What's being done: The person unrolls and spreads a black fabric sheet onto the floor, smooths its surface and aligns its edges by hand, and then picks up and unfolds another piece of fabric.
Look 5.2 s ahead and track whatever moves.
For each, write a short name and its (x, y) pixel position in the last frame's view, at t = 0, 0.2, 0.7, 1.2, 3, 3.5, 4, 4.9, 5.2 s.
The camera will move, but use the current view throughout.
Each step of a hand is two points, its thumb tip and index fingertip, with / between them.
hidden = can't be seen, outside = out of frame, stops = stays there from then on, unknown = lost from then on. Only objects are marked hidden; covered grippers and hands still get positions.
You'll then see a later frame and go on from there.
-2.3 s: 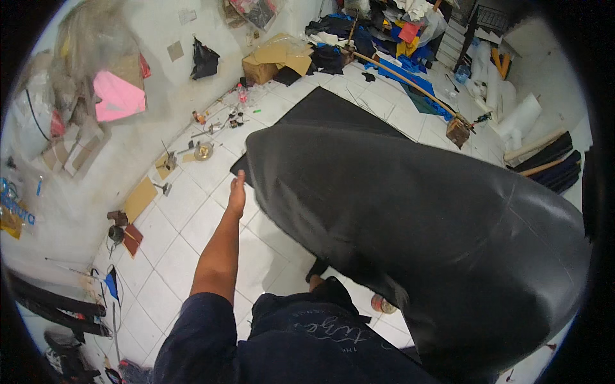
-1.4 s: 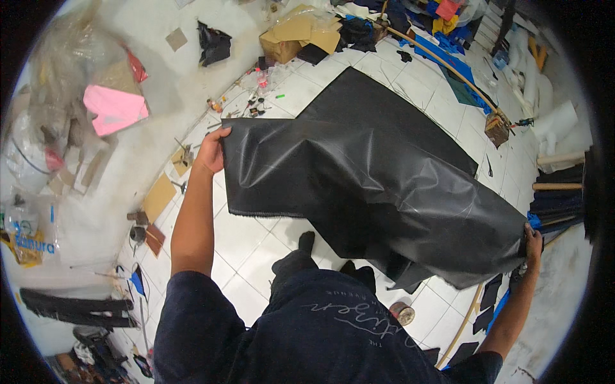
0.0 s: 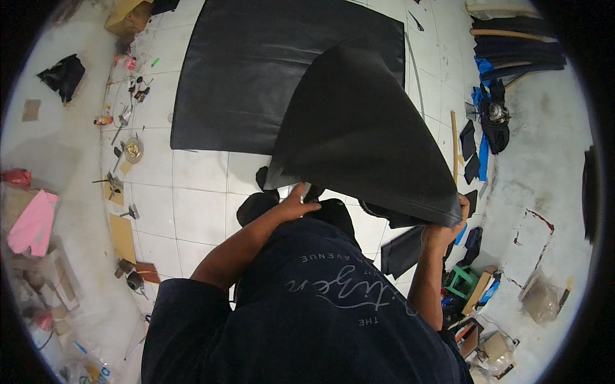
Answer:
large black fabric sheet: (360, 139) (364, 148) (402, 107) (348, 85) hidden (407, 69) (439, 179) (334, 151) (310, 153)
left hand: (320, 208)/(308, 186) (310, 205)/(297, 185) (374, 184)/(375, 145) unknown
right hand: (443, 202)/(452, 195) (460, 210)/(466, 199) (397, 189)/(405, 154) (351, 169)/(380, 146) unknown

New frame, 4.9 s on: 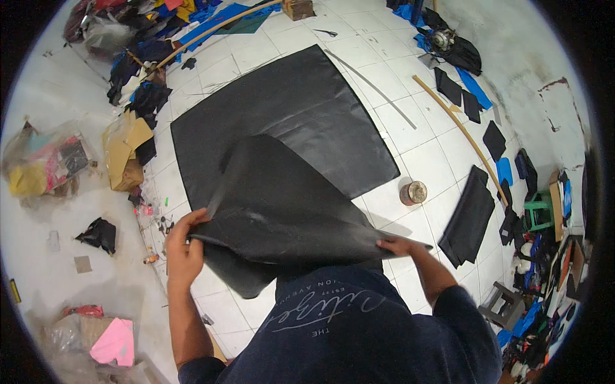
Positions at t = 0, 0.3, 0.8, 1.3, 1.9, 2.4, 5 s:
large black fabric sheet: (274, 211) (266, 221) (258, 231) (254, 231) (242, 226) (182, 208) (229, 70)
left hand: (195, 240)/(203, 213) (168, 262)/(171, 244) (181, 300)/(177, 289) (199, 307)/(204, 295) (173, 286)/(177, 276) (75, 240)/(72, 237) unknown
right hand: (377, 243)/(383, 243) (381, 262)/(382, 248) (353, 240)/(359, 245) (369, 257)/(371, 253) (367, 234)/(368, 228) (383, 95)/(383, 80) outside

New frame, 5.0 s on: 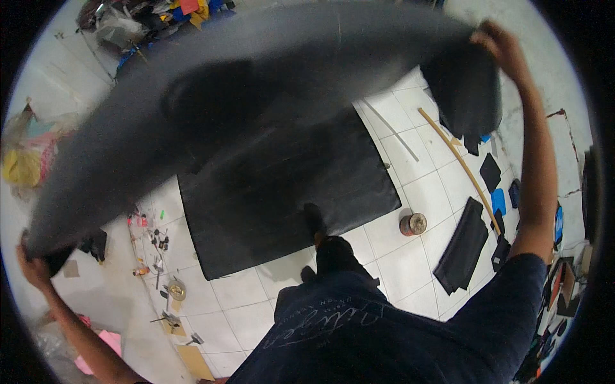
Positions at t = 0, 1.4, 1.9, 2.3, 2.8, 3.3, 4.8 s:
large black fabric sheet: (255, 91) (293, 182) (282, 186) (266, 196) (265, 201) (259, 207) (271, 191)
right hand: (469, 42)/(475, 37) (347, 202)/(350, 191) (356, 204)/(365, 195) (359, 201)/(367, 192) (359, 198)/(366, 189) (360, 197)/(367, 186) (354, 207)/(363, 198)

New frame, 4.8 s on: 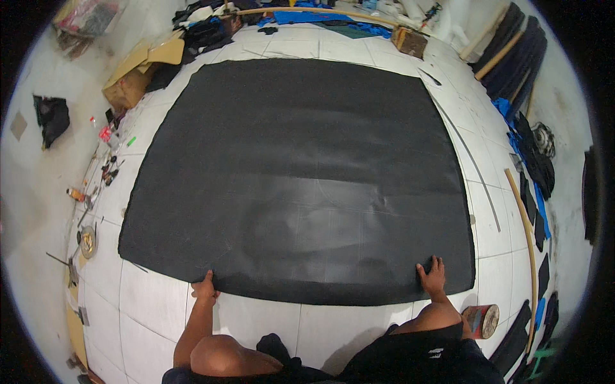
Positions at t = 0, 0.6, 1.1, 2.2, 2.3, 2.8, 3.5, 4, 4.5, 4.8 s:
large black fabric sheet: (303, 178) (365, 204) (370, 200) (356, 191) (355, 192) (356, 185) (356, 188) (345, 210) (338, 210) (322, 207)
left hand: (211, 271)/(197, 279) (199, 262)/(200, 269) (200, 262)/(201, 268) (198, 262)/(199, 266) (198, 265)/(199, 268) (202, 267)/(196, 272) (206, 267)/(194, 274) (195, 264)/(197, 267) (194, 265)/(196, 266) (200, 266)/(199, 265)
right hand: (419, 267)/(436, 257) (439, 282)/(454, 279) (453, 281)/(466, 279) (453, 284)/(457, 292) (454, 284)/(458, 292) (458, 283)/(462, 291) (458, 284)/(473, 289) (442, 281)/(455, 273) stops

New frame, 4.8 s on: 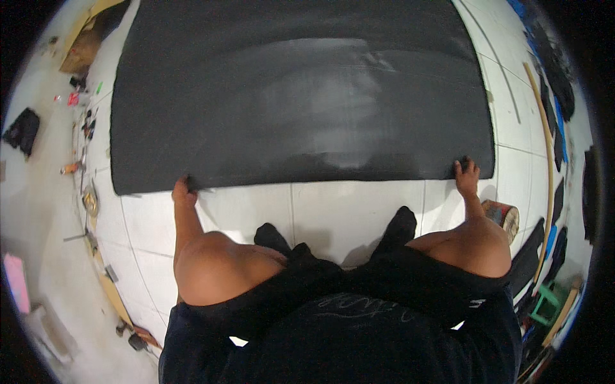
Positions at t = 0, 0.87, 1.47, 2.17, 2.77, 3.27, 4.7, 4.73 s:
large black fabric sheet: (303, 77) (283, 66) (287, 52) (335, 74) (396, 53) (396, 53) (404, 43) (405, 43)
left hand: (188, 174)/(188, 173) (180, 175)/(184, 169) (188, 177)/(190, 176) (171, 176)/(182, 177) (134, 178)/(133, 192) outside (348, 108)/(332, 105) (348, 109)/(332, 106)
right hand: (458, 164)/(469, 157) (457, 162)/(467, 155) (459, 166)/(469, 160) (453, 165)/(465, 158) (489, 220)/(510, 218) (499, 213)/(517, 220) (470, 152)/(472, 152) (469, 152)/(472, 152)

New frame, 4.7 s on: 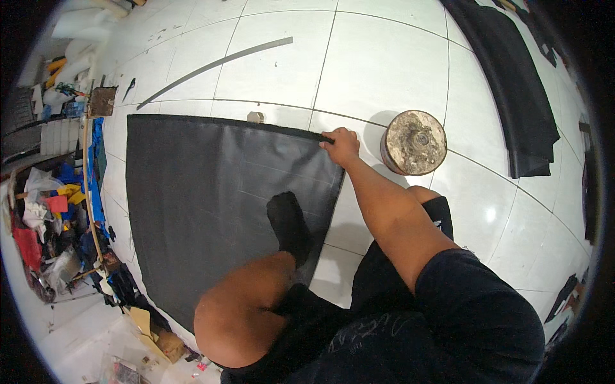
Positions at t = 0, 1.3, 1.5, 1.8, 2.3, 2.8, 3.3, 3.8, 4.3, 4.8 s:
large black fabric sheet: (211, 197) (204, 164) (201, 169) stops
left hand: (256, 284)/(255, 283) (298, 135)/(314, 160) (307, 159)/(311, 164) stops
right hand: (321, 146)/(324, 135) (302, 182)/(312, 163) (310, 180)/(319, 167) (312, 177)/(321, 164) (334, 155)/(336, 157) (320, 168)/(332, 165) (339, 160)/(348, 160) (318, 172)/(327, 170) (347, 146)/(349, 151) (321, 173)/(332, 173)

